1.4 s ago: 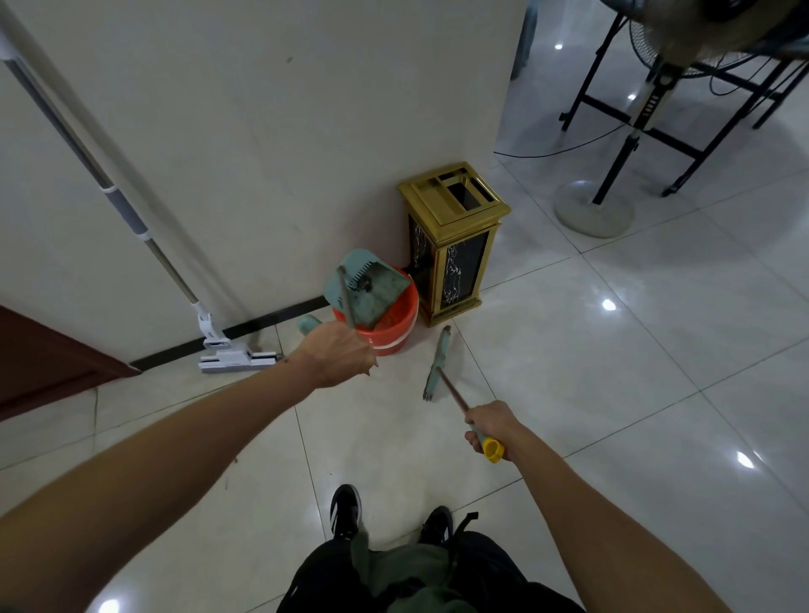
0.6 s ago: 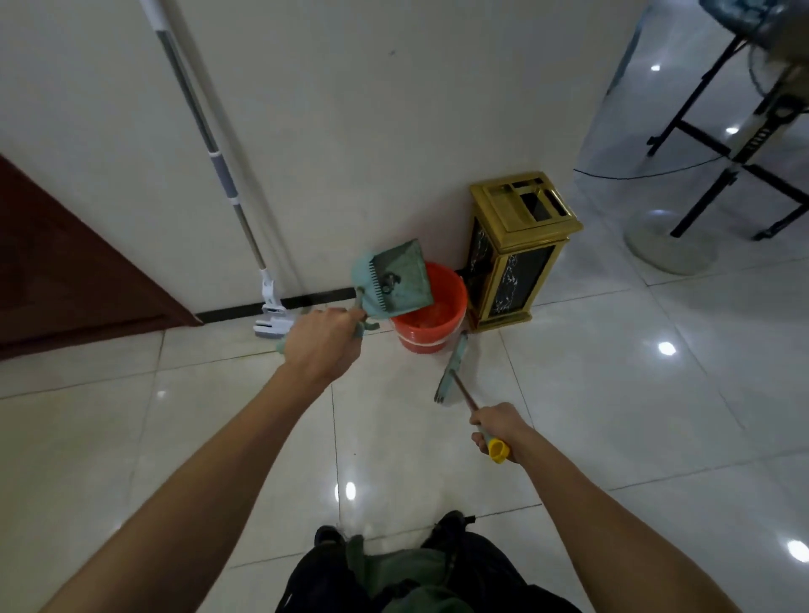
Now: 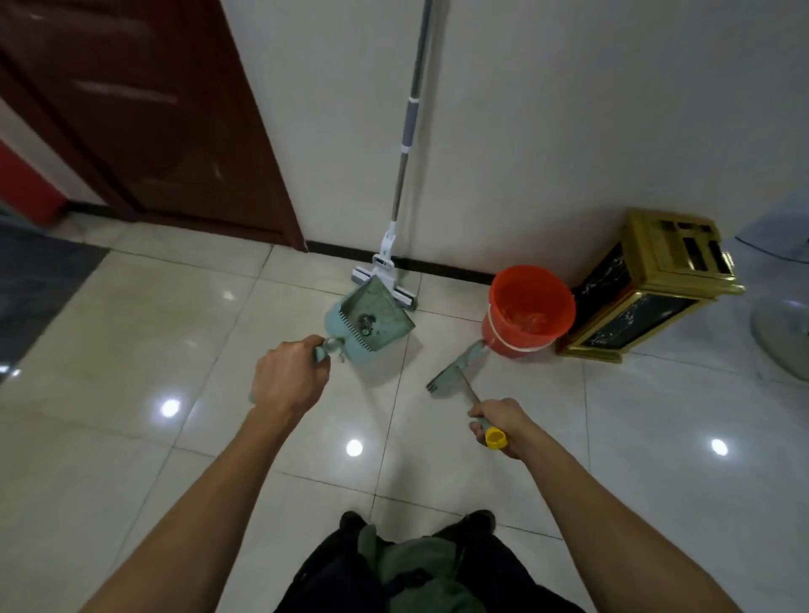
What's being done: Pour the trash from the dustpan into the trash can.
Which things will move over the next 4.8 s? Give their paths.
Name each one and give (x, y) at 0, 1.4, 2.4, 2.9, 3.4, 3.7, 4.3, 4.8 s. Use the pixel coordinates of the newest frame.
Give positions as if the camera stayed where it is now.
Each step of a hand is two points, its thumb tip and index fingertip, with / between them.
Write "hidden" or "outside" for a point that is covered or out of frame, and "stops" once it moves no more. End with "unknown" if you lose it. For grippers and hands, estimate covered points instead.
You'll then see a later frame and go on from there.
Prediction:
green long-handled dustpan: (368, 322) (277, 389) (302, 375) (277, 375) (270, 355) (276, 341) (272, 347) (249, 378)
green broom with yellow handle tip: (469, 391) (325, 346) (362, 318) (348, 348) (351, 318) (359, 326) (342, 364) (334, 352)
left hand: (325, 353)/(322, 357) (252, 426)/(257, 435) (277, 412)/(276, 418) (250, 397)/(247, 403) (243, 372)/(239, 378) (246, 352)/(244, 356) (244, 360)/(244, 363) (210, 398)/(211, 401)
right hand: (473, 418)/(476, 418) (375, 339)/(378, 342) (393, 340)/(390, 347) (384, 376)/(382, 388) (385, 352)/(384, 350) (390, 344)/(396, 348) (380, 377)/(374, 380) (370, 370)/(375, 379)

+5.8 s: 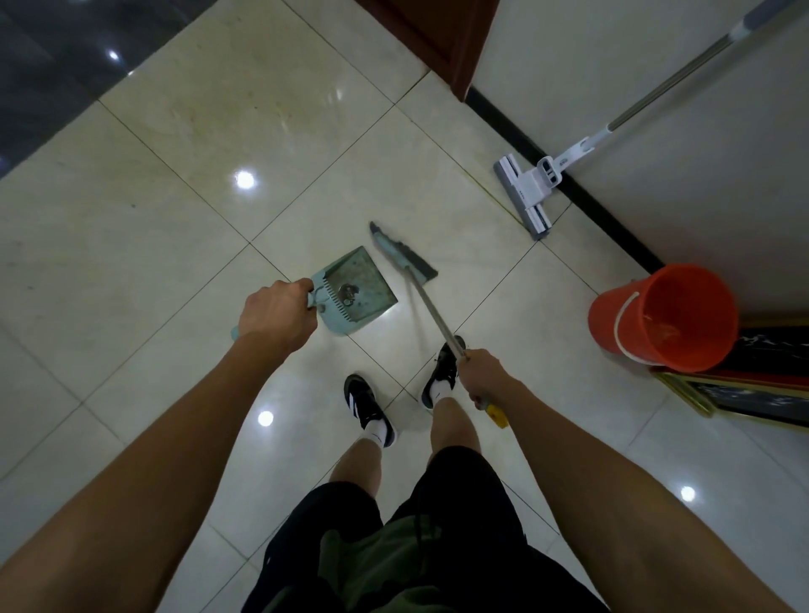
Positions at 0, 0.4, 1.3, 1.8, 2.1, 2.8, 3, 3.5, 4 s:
green long-handled dustpan: (351, 291) (346, 307) (614, 511) outside outside outside outside outside outside
green broom with yellow handle tip: (436, 316) (434, 335) (653, 567) outside (766, 593) (766, 590) (779, 608) outside outside
left hand: (309, 300)/(305, 298) (311, 313)/(306, 308) (593, 461)/(583, 446) outside outside outside/(804, 462) outside outside outside
right hand: (466, 364)/(462, 367) (479, 395)/(471, 404) (673, 605)/(653, 600) outside outside/(757, 610) outside/(750, 602) outside outside outside

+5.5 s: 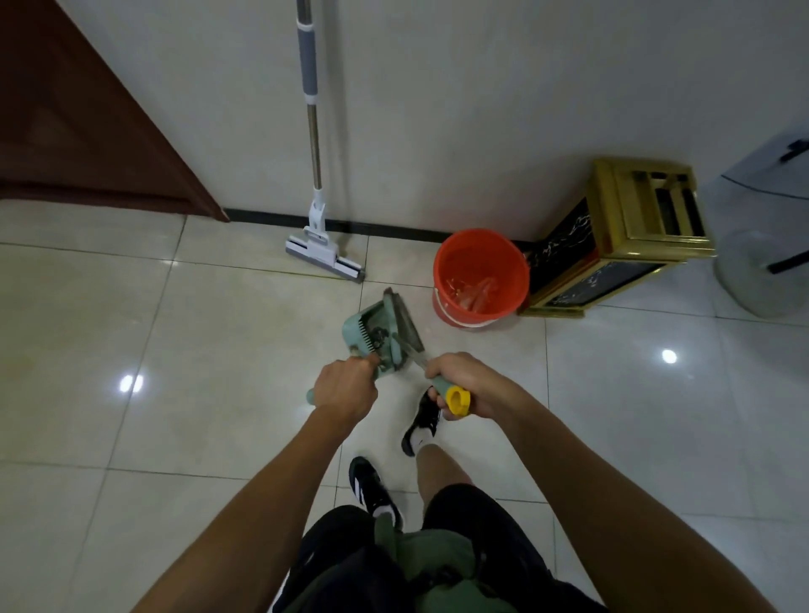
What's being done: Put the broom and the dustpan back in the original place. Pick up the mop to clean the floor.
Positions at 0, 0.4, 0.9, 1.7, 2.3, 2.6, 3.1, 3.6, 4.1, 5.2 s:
green long-handled dustpan: (374, 336) (370, 298) (386, 282) (388, 281) (397, 287) (407, 294) (414, 275) (408, 273) (389, 271) (389, 271)
green broom with yellow handle tip: (416, 356) (423, 304) (418, 281) (409, 305) (399, 282) (401, 263) (409, 232) (400, 217) (415, 233) (415, 233)
white sponge mop with metal pole: (308, 61) (308, 61) (308, 61) (308, 61) (308, 61) (308, 61) (308, 61) (308, 61) (308, 61) (275, 65)
left hand: (364, 376)/(373, 366) (387, 299)/(393, 293) (406, 278)/(413, 260) (407, 290)/(427, 268) (415, 260)/(428, 241) (423, 246)/(424, 242) (432, 214)/(429, 208) (427, 194)/(423, 183) (335, 115)/(335, 108) (274, 32)/(279, 47)
right hand: (430, 375)/(428, 375) (446, 282)/(445, 284) (423, 255)/(424, 261) (440, 241)/(437, 265) (488, 282)/(484, 283) (498, 286)/(493, 287) (488, 262)/(481, 267) (499, 203)/(489, 209) (425, 13)/(424, 9) outside

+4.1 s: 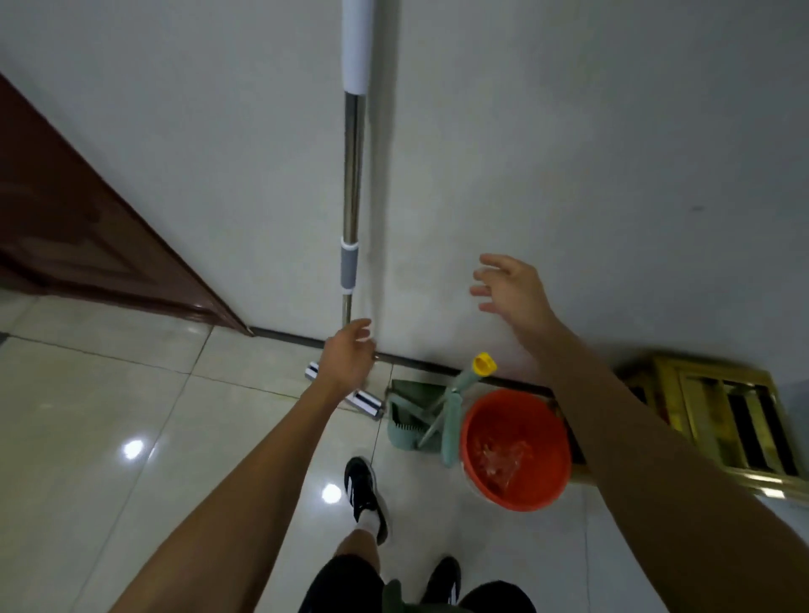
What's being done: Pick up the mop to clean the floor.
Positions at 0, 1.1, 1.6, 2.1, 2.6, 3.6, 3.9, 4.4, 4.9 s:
white sponge mop with metal pole: (349, 267) (312, 287) (209, 453) outside outside outside outside outside outside
left hand: (369, 341)/(370, 326) (313, 282)/(317, 287) (182, 462)/(198, 464) outside outside outside outside outside outside
right hand: (480, 275)/(479, 262) (269, 232)/(279, 228) (70, 515)/(56, 502) outside unknown

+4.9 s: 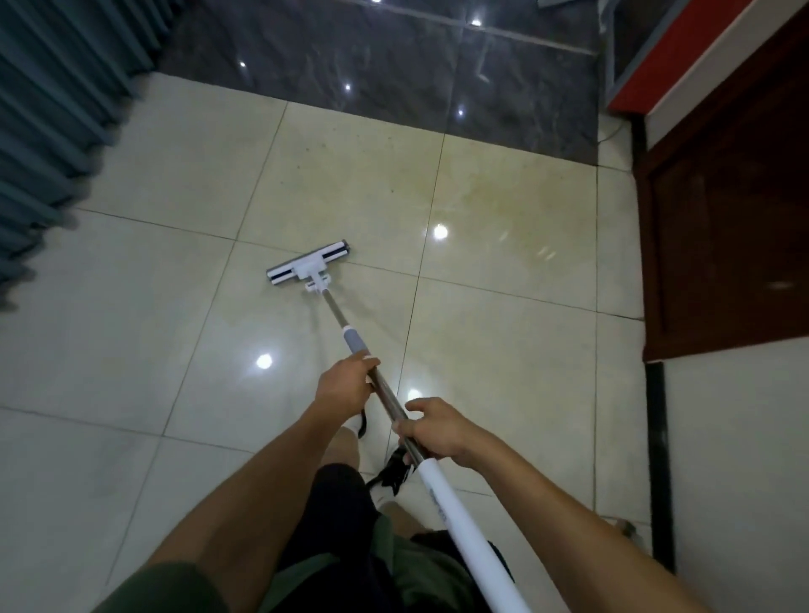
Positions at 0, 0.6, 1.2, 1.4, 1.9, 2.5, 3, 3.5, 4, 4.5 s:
white sponge mop with metal pole: (358, 345) (370, 361) (364, 344) (359, 321) (320, 250) (324, 157) (284, 68) (285, 62) (292, 106) (310, 155)
left hand: (371, 382)/(379, 359) (380, 391)/(377, 387) (373, 357)/(375, 361) (373, 340)/(371, 341) (340, 270)/(338, 274) (341, 183)/(337, 185) (302, 98)/(299, 99) (298, 90)/(298, 94) (299, 136)/(301, 138) (319, 190)/(319, 187)
right hand: (394, 427)/(406, 408) (413, 464)/(411, 454) (396, 419)/(402, 417) (396, 388)/(398, 392) (347, 306)/(349, 312) (357, 199)/(359, 207) (305, 97)/(307, 102) (292, 86)/(295, 92) (295, 146)/(304, 143) (317, 204)/(325, 182)

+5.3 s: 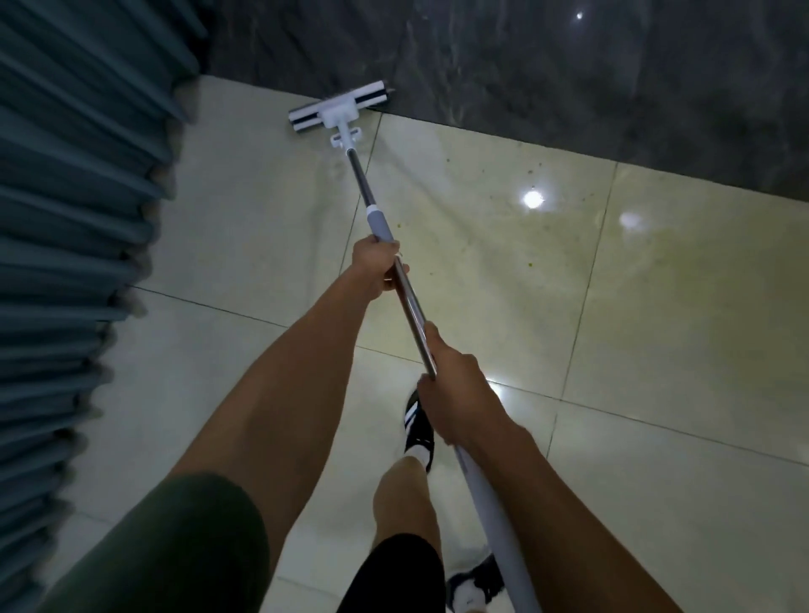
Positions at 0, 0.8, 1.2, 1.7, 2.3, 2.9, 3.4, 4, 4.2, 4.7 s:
white sponge mop with metal pole: (380, 227) (456, 409) (504, 511) (389, 387) (263, 301) (363, 504) (376, 545) (277, 436) (296, 441) (410, 490)
left hand: (398, 249)/(395, 249) (460, 403)/(457, 405) (503, 485)/(497, 485) (415, 384)/(409, 382) (300, 313)/(301, 313) (384, 478)/(388, 474) (394, 514)/(395, 509) (311, 422)/(311, 421) (330, 430)/(327, 422) (427, 468)/(427, 465)
right hand: (429, 372)/(428, 315) (540, 598)/(523, 524) outside (500, 572)/(469, 485) (335, 446)/(313, 374) outside/(444, 605) outside (394, 555)/(355, 486) (427, 565)/(382, 496) (543, 605)/(522, 558)

